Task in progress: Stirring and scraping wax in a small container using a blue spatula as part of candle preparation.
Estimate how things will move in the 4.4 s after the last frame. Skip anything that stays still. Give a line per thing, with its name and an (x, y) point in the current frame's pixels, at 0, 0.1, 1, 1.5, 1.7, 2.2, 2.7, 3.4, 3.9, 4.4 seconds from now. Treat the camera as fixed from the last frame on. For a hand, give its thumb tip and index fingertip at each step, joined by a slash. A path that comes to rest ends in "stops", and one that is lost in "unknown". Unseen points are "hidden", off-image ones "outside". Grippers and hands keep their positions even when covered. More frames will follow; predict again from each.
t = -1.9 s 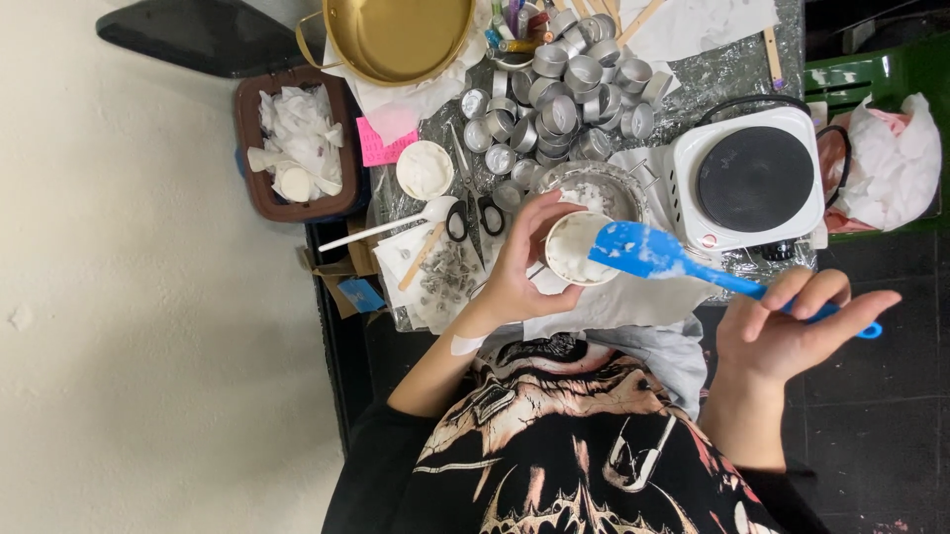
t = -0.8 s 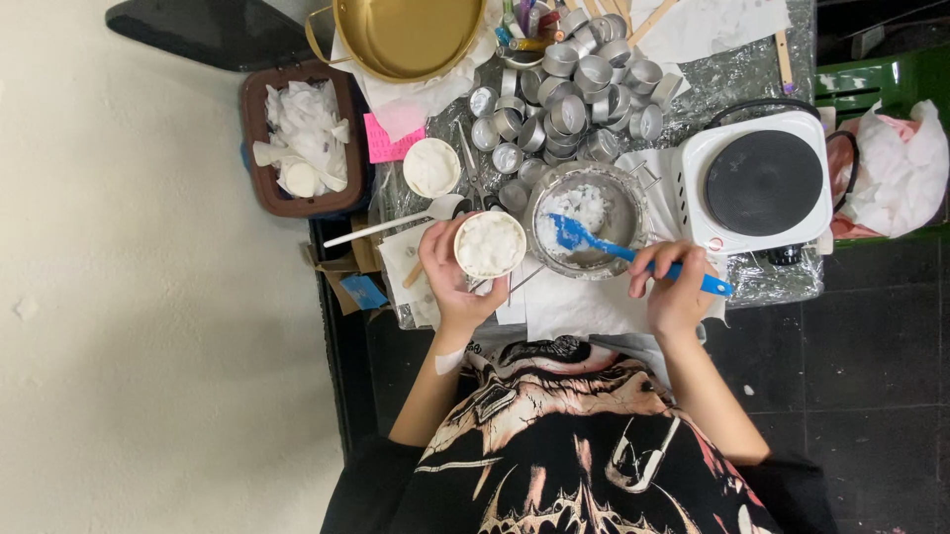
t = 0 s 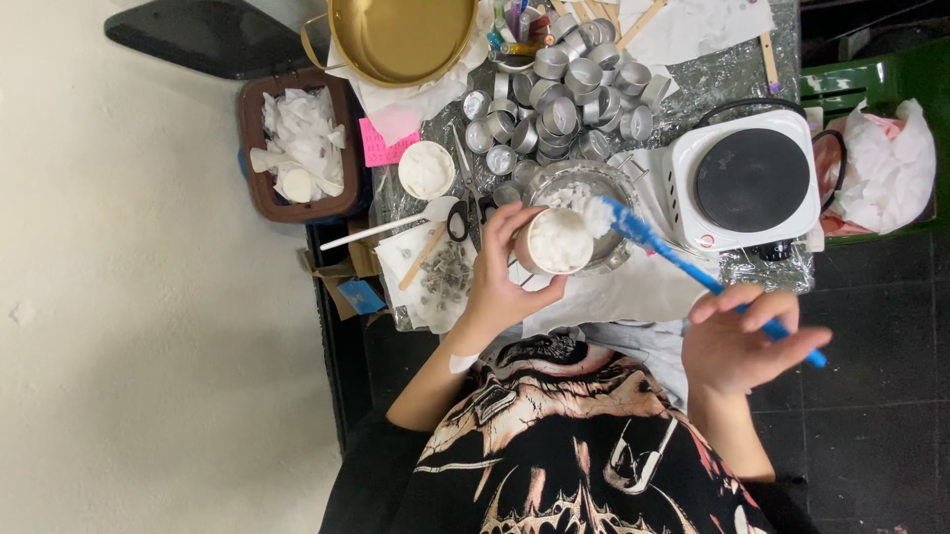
blue spatula: (698, 274) (657, 297) (679, 287) (683, 303) (704, 293) (680, 304) (675, 278) (703, 280) (646, 270) (657, 295)
paper cup of white wax: (557, 242) (572, 240) (583, 239) (586, 234) (576, 232) (555, 233) (473, 243) (534, 236) (527, 228) (527, 228)
small steel melting pot with wire handle: (582, 212) (582, 212) (582, 212) (582, 212) (582, 212) (582, 212) (582, 212) (613, 250) (615, 246) (617, 237)
left hand: (566, 275)/(516, 205) (581, 276)/(535, 198) (591, 273)/(554, 201) (590, 269)/(539, 191) (584, 267)/(533, 189) (557, 265)/(511, 197) (491, 268)/(434, 209) (542, 270)/(506, 201) (560, 326)/(552, 302) (556, 311)/(545, 294)
right hand: (831, 328)/(746, 324) (728, 411)/(680, 365) (803, 387)/(711, 353) (791, 393)/(714, 371) (837, 392)/(746, 364) (786, 394)/(714, 359) (759, 325)/(699, 299) (748, 303)/(714, 288) (681, 286)/(650, 287) (705, 294)/(676, 318)

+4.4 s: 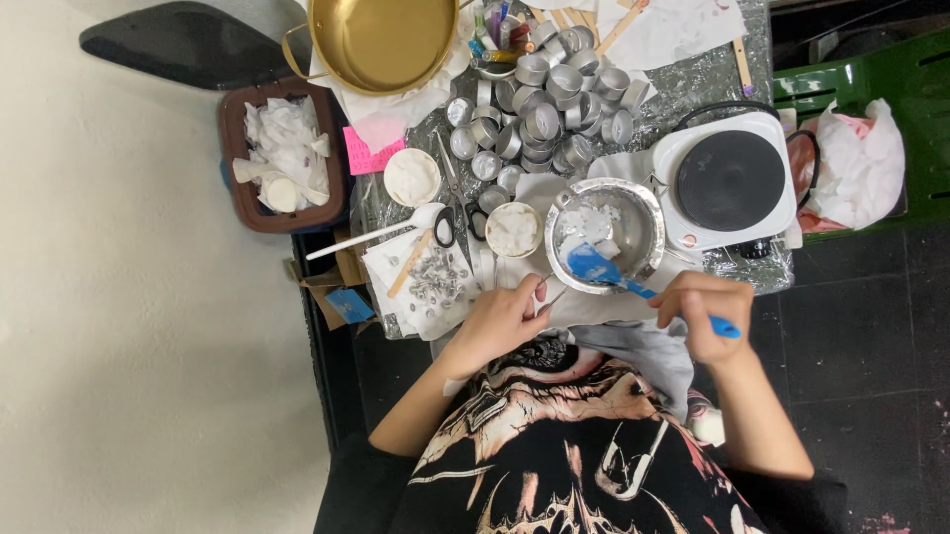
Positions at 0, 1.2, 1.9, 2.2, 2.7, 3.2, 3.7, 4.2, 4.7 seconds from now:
blue spatula: (646, 292) (666, 301) (673, 296) (690, 289) (683, 299) (673, 270) (640, 313) (655, 271) (670, 315)
small steel melting pot with wire handle: (604, 236) (610, 249) (613, 254) (614, 256) (613, 254) (612, 254) (608, 250) (613, 254) (617, 257)
right hand: (692, 290)/(665, 315) (732, 294)/(688, 322) (717, 274)/(687, 315) (740, 287)/(713, 316) (714, 303)/(703, 330) (694, 280)/(702, 307) (697, 341)/(651, 332) (655, 325)/(658, 299) (691, 316)/(683, 329)

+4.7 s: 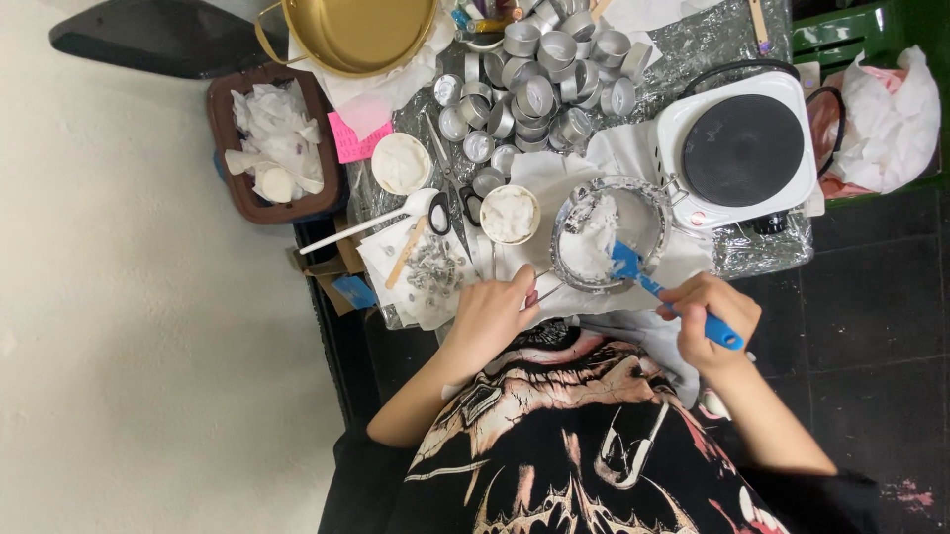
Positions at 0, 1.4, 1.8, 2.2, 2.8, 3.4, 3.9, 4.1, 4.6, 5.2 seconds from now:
blue spatula: (663, 294) (635, 246) (611, 239) (600, 215) (634, 243) (604, 284) (637, 264) (685, 229) (632, 277) (624, 277)
right hand: (685, 294)/(679, 307) (653, 239)/(644, 261) (637, 223)/(627, 246) (604, 193)/(597, 215) (649, 230)/(644, 245) (603, 312)/(613, 303) (644, 276)/(658, 294) (712, 232)/(694, 252) (672, 276)/(647, 280) (622, 287)/(641, 299)

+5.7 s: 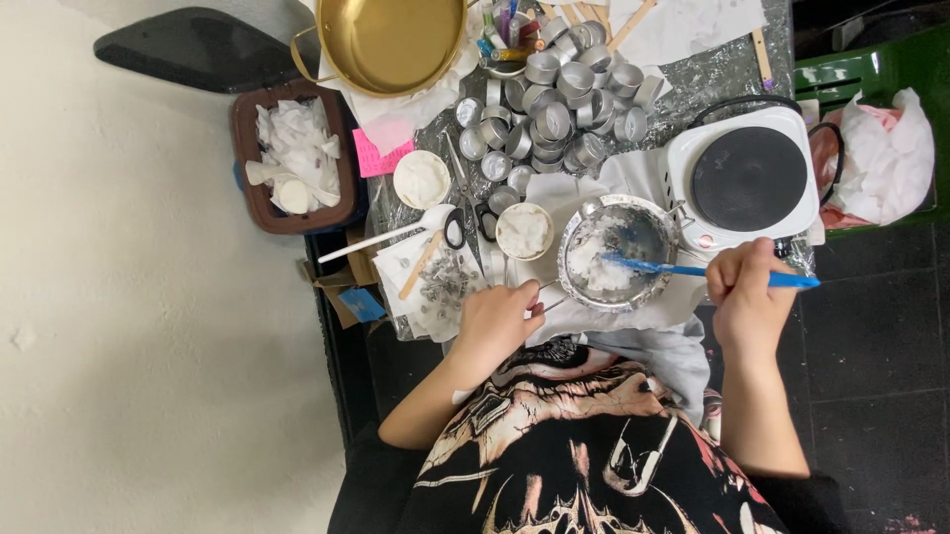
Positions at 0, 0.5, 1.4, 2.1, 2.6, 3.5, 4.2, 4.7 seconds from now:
blue spatula: (695, 271) (676, 285) (643, 271) (684, 314) (696, 289) (682, 267) (659, 255) (636, 250)
left hand: (542, 315)/(527, 305) (539, 314)/(530, 304) (539, 318)/(527, 309) (553, 333)/(533, 315) (550, 331)/(527, 317) (545, 324)/(522, 312) stops
right hand: (758, 241)/(730, 289) (716, 273)/(709, 301) (633, 293)/(646, 280) (754, 300)/(706, 311) (717, 284)/(719, 281) (683, 264)/(685, 265) (666, 250)/(669, 249) (645, 237)/(645, 237)

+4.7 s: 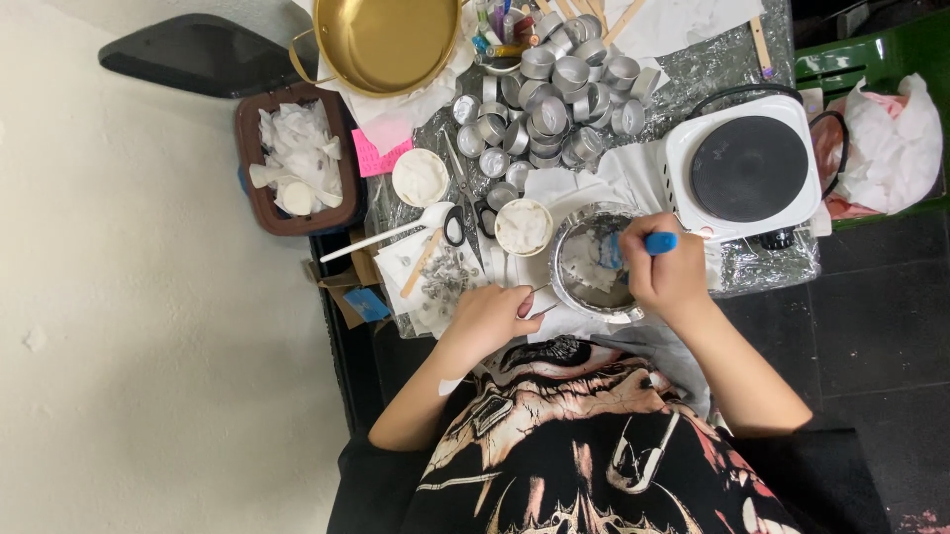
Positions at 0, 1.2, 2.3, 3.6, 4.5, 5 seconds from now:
blue spatula: (632, 248) (662, 248) (630, 250) (648, 260) (627, 269) (633, 268)
right hand: (641, 234)/(641, 234) (666, 230)/(668, 232) (618, 234)/(644, 239) (626, 241)/(652, 252) (610, 251)/(634, 263) (611, 245)/(632, 261)

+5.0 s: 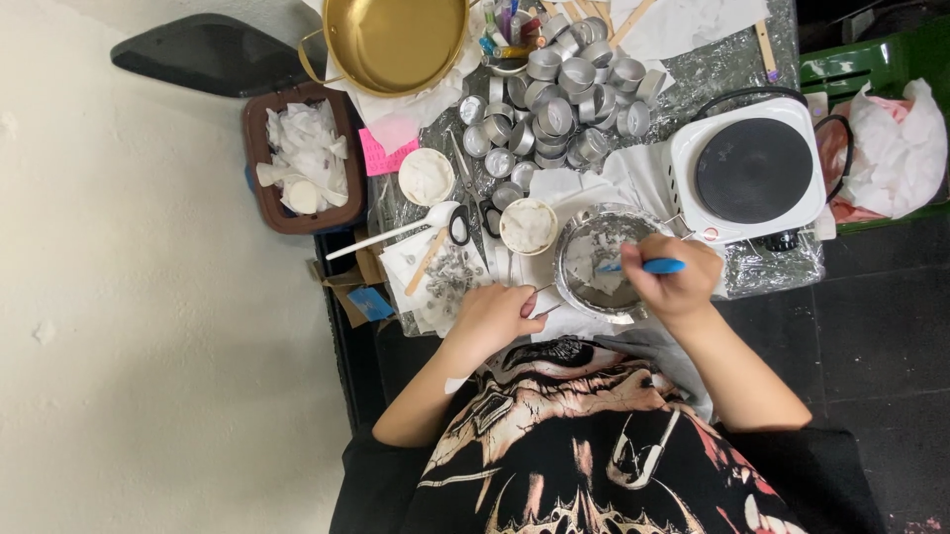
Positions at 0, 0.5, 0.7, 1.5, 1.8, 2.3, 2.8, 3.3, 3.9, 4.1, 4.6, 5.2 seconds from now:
blue spatula: (637, 267) (672, 268) (659, 270) (650, 302) (679, 278) (670, 281) (720, 272) (667, 251) (676, 288) (653, 291) (651, 289) (645, 303)
left hand: (543, 322)/(519, 316) (543, 322)/(519, 314) (543, 320)/(522, 314) (529, 318)/(513, 314) (531, 316)/(516, 312) (532, 319)/(517, 317) (531, 316)/(515, 313) (525, 318)/(511, 312) (524, 320)/(509, 312) (525, 316)/(509, 311) (534, 310)/(498, 304) (546, 310)/(507, 314)
right hand: (615, 243)/(636, 260) (661, 261)/(677, 271) (647, 264)/(678, 267) (665, 288)/(683, 308) (674, 268)/(678, 274) (686, 272)/(689, 281) (726, 257)/(742, 266) (675, 231)/(686, 254) (678, 278)/(699, 281) (666, 316)/(665, 293) (649, 338)/(655, 308) (642, 320)/(650, 319)

